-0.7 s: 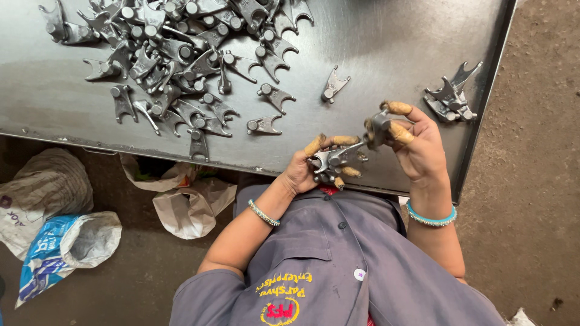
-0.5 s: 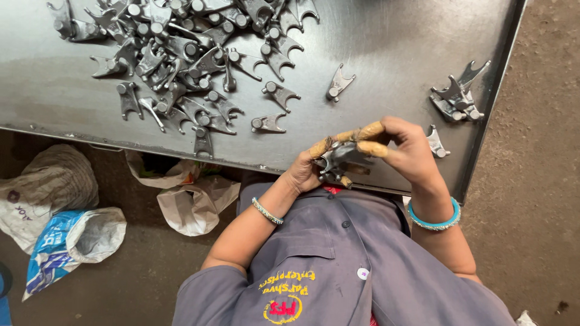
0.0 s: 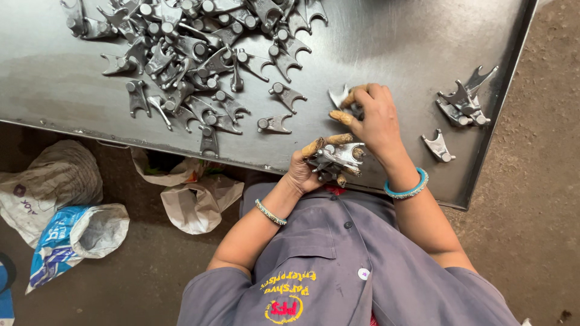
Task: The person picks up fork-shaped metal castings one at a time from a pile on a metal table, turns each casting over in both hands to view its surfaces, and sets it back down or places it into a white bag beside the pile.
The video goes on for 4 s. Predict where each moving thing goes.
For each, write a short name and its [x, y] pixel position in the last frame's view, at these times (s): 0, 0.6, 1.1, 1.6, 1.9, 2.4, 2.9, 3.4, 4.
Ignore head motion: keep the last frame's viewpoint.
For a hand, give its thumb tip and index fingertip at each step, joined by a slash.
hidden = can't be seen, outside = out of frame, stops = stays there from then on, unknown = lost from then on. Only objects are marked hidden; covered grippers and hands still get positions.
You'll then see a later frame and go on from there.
bunch of metal fork castings: [335, 160] [336, 162] [334, 135] hidden hidden hidden hidden hidden hidden
metal fork casting: [343, 155] [345, 157] [342, 127] hidden hidden hidden hidden hidden hidden
metal fork casting: [344, 101] [388, 112] [415, 90] hidden hidden hidden hidden hidden hidden
small heap of metal fork castings: [217, 106] [217, 106] [217, 106] [217, 106] [217, 106] [211, 96] [282, 107] [348, 100] [340, 92]
metal fork casting: hidden hidden hidden hidden hidden hidden [269, 136] [334, 136] [352, 126]
left hand: [315, 141]/[348, 138] [316, 141]/[350, 142] [313, 98]/[354, 92] outside [233, 86]/[179, 34] [205, 134]/[155, 65] [279, 142]/[249, 90] [324, 132]/[315, 78] [297, 133]/[274, 89]
right hand: [334, 117]/[347, 102] [400, 119]/[399, 119] [435, 89]/[431, 91] outside [355, 13]/outside [221, 109]/[174, 66] [288, 120]/[267, 83] [371, 127]/[382, 110] [372, 148]/[386, 146]

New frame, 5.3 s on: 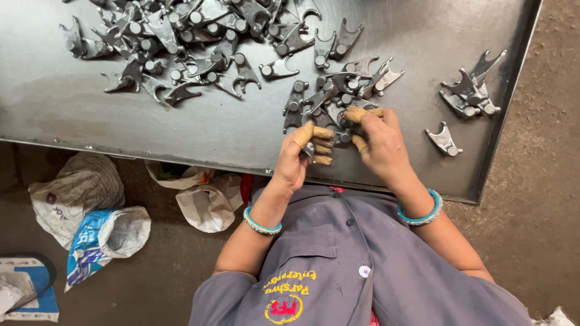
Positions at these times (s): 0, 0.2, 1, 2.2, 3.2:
metal fork casting: [308, 149] [307, 161] [329, 161] [311, 144] [327, 161]
metal fork casting: [352, 122] [358, 128] [398, 135] [314, 138] [333, 158]
metal fork casting: [336, 138] [336, 138] [336, 138] [359, 145] [344, 154]
left hand: [303, 124]/[327, 133] [312, 132]/[327, 133] [336, 140]/[345, 132] [300, 117]/[323, 121] [322, 134]/[349, 134]
right hand: [359, 137]/[360, 119] [360, 141]/[361, 126] [401, 149]/[414, 127] [362, 151]/[371, 132] [373, 147]/[376, 134]

